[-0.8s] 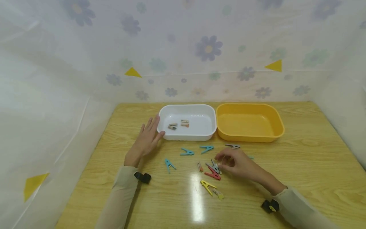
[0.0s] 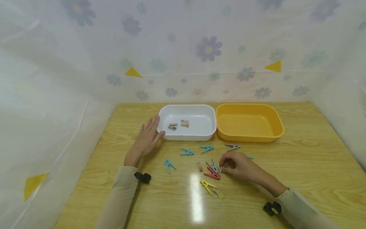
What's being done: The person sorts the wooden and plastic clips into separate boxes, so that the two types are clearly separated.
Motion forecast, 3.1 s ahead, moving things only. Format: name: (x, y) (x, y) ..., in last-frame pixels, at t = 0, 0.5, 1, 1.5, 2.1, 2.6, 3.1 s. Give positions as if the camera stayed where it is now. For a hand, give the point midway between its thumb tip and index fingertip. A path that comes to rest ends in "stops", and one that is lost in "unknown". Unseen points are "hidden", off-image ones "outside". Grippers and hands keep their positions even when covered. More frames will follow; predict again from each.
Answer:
small wooden clip: (221, 169) (220, 171) (219, 171) (218, 166) (214, 153) (205, 141) (199, 132)
right hand: (223, 169) (222, 170) (222, 170) (223, 166) (219, 154) (211, 143) (206, 134)

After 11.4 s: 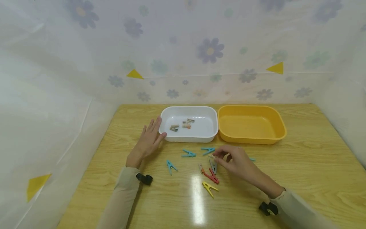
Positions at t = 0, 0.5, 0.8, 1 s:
wooden clip with yellow decoration: (213, 157) (208, 136) (204, 128) (202, 126)
right hand: (216, 159) (211, 137) (207, 129) (205, 127)

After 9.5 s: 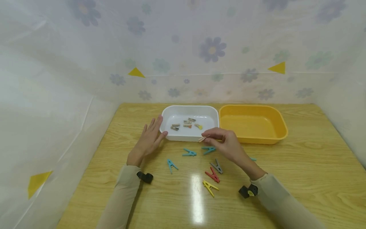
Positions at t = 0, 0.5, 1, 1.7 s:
wooden clip with orange decoration: (202, 139) (198, 135) (195, 130) (190, 125)
right hand: (206, 139) (204, 135) (201, 129) (195, 124)

